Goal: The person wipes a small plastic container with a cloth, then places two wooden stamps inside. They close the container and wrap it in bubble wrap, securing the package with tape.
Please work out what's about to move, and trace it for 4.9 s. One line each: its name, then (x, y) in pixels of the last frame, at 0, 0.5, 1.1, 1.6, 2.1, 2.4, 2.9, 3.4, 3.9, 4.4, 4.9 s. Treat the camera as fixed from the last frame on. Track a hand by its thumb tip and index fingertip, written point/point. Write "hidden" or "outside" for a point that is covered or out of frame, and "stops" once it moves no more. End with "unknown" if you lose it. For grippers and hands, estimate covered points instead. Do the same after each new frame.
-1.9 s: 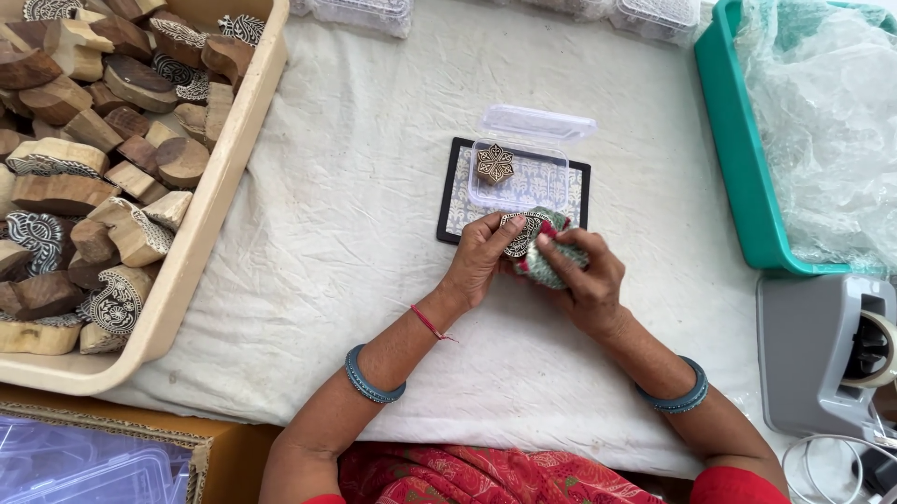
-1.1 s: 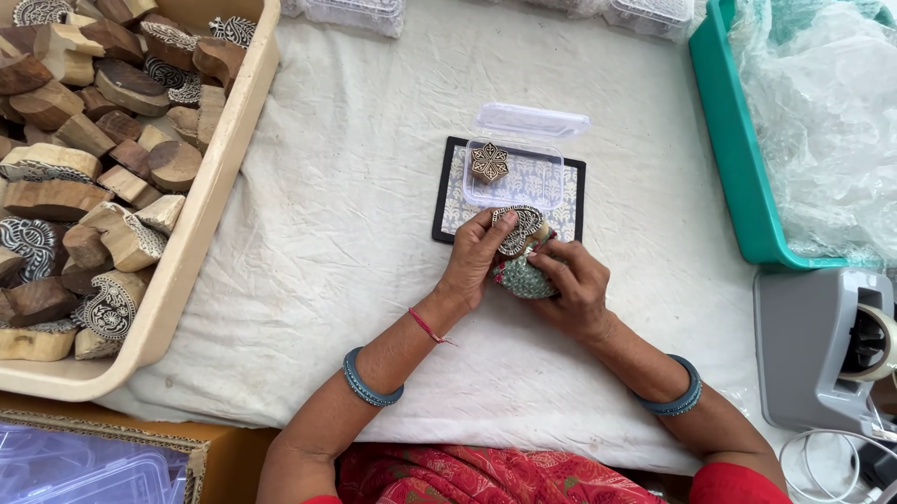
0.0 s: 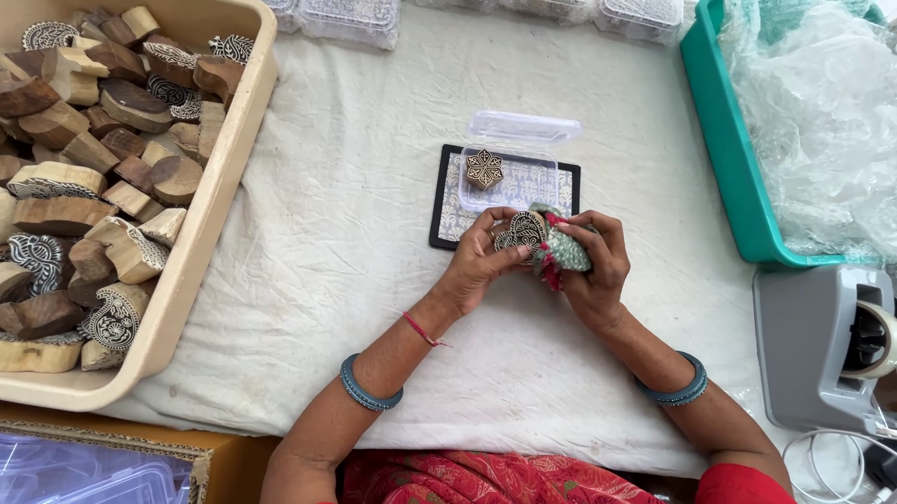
heart-shaped carved wooden stamp: (521, 235) (527, 224) (519, 225) (530, 226) (532, 230) (532, 234) (532, 241) (527, 222) (512, 216) (536, 247) (535, 230)
red and green patterned cloth: (562, 249) (548, 257) (542, 257) (537, 259) (546, 249) (540, 251) (561, 258) (557, 257) (537, 265) (698, 246) (698, 246)
left hand: (527, 245)/(526, 211) (515, 229)/(525, 204) (525, 245)/(513, 205) (519, 260)/(525, 204) (522, 270)/(531, 217) (531, 276)/(534, 202) (546, 271)/(538, 205) (530, 253)/(510, 183) (525, 245)/(505, 188) (525, 276)/(519, 189) (518, 257)/(510, 182)
right hand: (550, 251)/(561, 228) (536, 260)/(552, 225) (547, 261)/(539, 223) (525, 268)/(528, 232) (550, 256)/(543, 228) (539, 255)/(538, 230) (567, 244)/(554, 223) (550, 242)/(555, 222) (543, 271)/(537, 240) (596, 261)/(597, 206) (540, 256)/(537, 219)

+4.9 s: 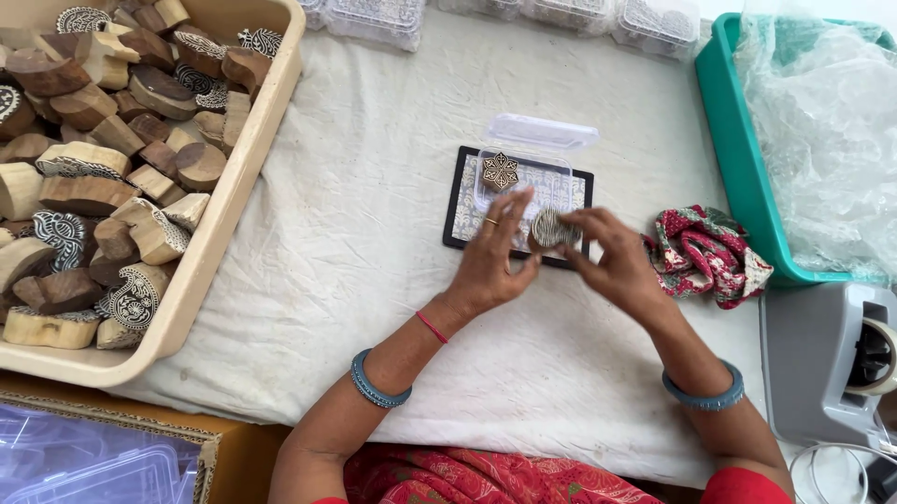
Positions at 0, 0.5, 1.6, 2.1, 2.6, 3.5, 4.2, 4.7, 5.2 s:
heart-shaped carved wooden stamp: (549, 231) (549, 177) (549, 182) (550, 190) stops
left hand: (531, 258)/(527, 182) (514, 232)/(503, 179) (513, 219)/(510, 171) (482, 167)/(476, 127) (495, 194)/(501, 173) (505, 219)/(502, 176) (510, 214)/(505, 172) (493, 193)/(492, 163) (510, 221)/(497, 160)
right hand: (553, 257)/(552, 221) (552, 195)/(562, 174) (532, 204)/(552, 184) (594, 159)/(577, 161) (544, 205)/(559, 165) (539, 229)/(556, 164) (546, 233)/(571, 152) stops

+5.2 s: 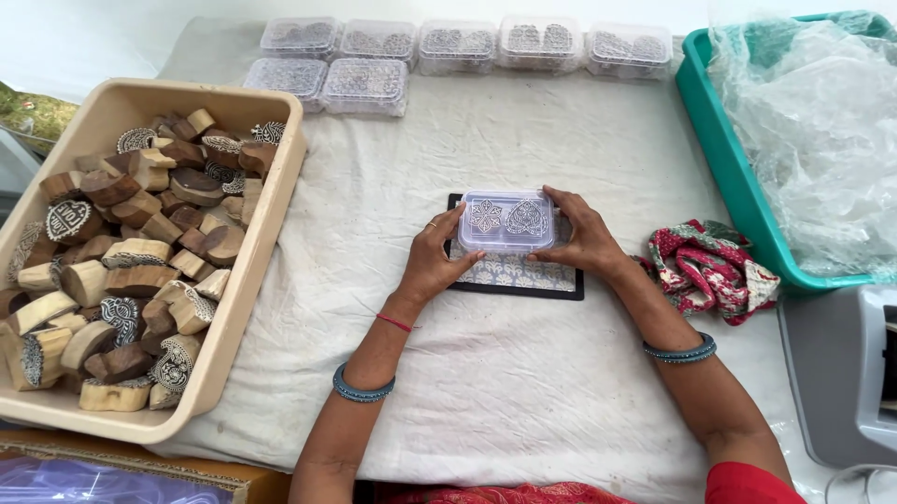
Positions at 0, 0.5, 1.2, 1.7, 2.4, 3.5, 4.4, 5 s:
sheet of clear bubble wrap: hidden hidden hidden hidden outside (877, 176) (659, 207) (512, 199)
left hand: (486, 254)/(466, 201) (483, 255)/(460, 204) (485, 251)/(470, 202) (478, 257)/(466, 207) (472, 257)/(460, 207) (472, 257)/(459, 206) (566, 179)/(588, 147) (405, 205)/(424, 173)
right hand: (529, 261)/(544, 185) (529, 271)/(545, 187) (560, 268)/(589, 192) outside outside outside (739, 216)/(759, 127) (798, 218)/(799, 205)

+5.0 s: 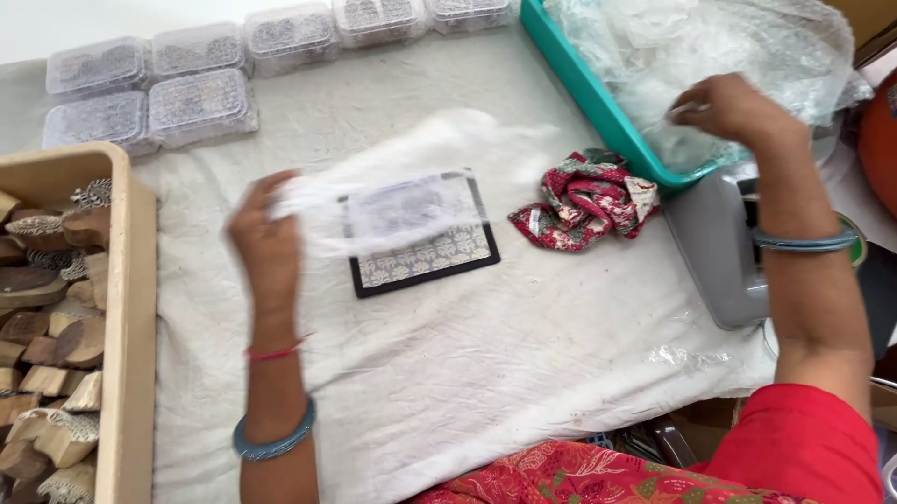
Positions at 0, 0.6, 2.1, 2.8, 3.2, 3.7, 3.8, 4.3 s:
sheet of clear bubble wrap: (406, 182) (363, 229) (353, 289) (378, 285) (361, 277) (355, 274) (361, 274) (358, 283)
left hand: (292, 220)/(301, 179) (293, 269)/(303, 268) (349, 255)/(346, 246) (382, 264)/(375, 267) (336, 250)/(349, 252) (333, 256)/(314, 242) (364, 262)/(336, 242) (327, 255)/(330, 255)
right hand: (668, 131)/(666, 118) (438, 157)/(433, 127) (405, 242)/(391, 222) (422, 194)/(421, 191) (409, 206)/(410, 183) (415, 213)/(406, 209) (418, 219)/(406, 211) (413, 221)/(411, 222)

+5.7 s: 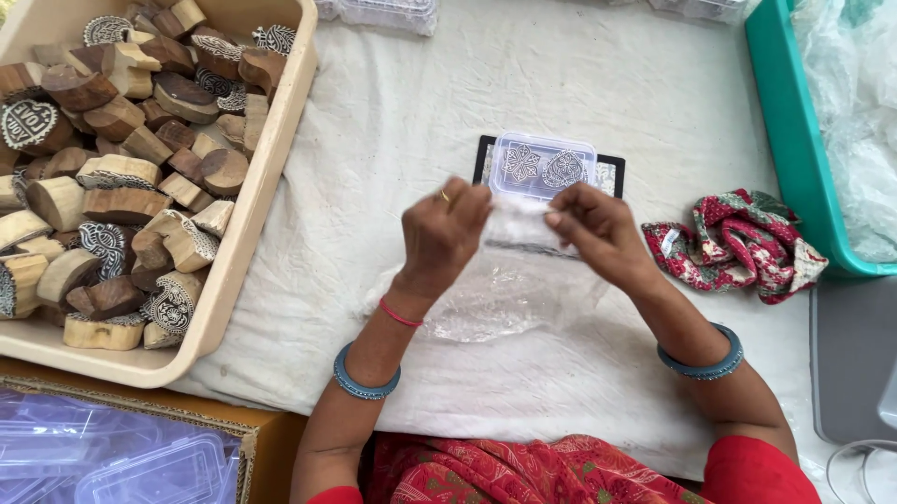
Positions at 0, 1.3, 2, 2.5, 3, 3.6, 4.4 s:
sheet of clear bubble wrap: (505, 273) (485, 222) (477, 209) (489, 204) (487, 206) (493, 221) (480, 246)
left hand: (482, 192)/(474, 189) (429, 163)/(430, 165) (395, 169)/(394, 187) (427, 204)/(389, 200) (407, 181)/(404, 190) (426, 173)/(426, 182) (449, 188)/(441, 158)
right hand: (552, 218)/(553, 216) (512, 278)/(496, 257) (594, 250)/(596, 233) (453, 307)/(438, 262) (465, 297)/(459, 287) (459, 319)/(468, 310) (481, 189)/(489, 176)

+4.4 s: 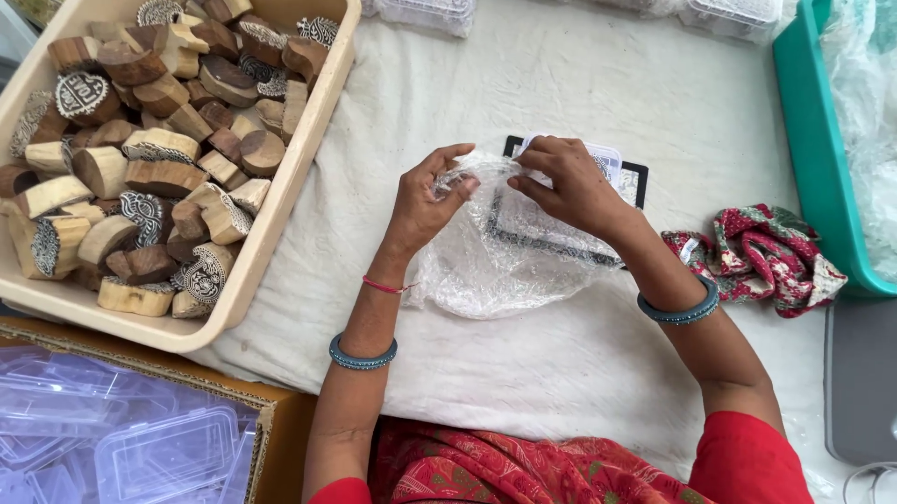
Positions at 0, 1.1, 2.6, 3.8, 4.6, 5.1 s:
sheet of clear bubble wrap: (505, 241) (518, 235) (568, 174) (501, 185) (541, 157) (573, 154)
left hand: (478, 181)/(472, 151) (489, 193)/(485, 163) (467, 170)/(461, 203) (433, 167)/(419, 132) (417, 59)/(417, 78) (513, 128)/(480, 71)
right hand: (509, 184)/(518, 172) (569, 182)/(588, 189) (482, 235)/(492, 203) (539, 96)/(544, 89) (690, 145)/(700, 144) (671, 151)/(695, 114)

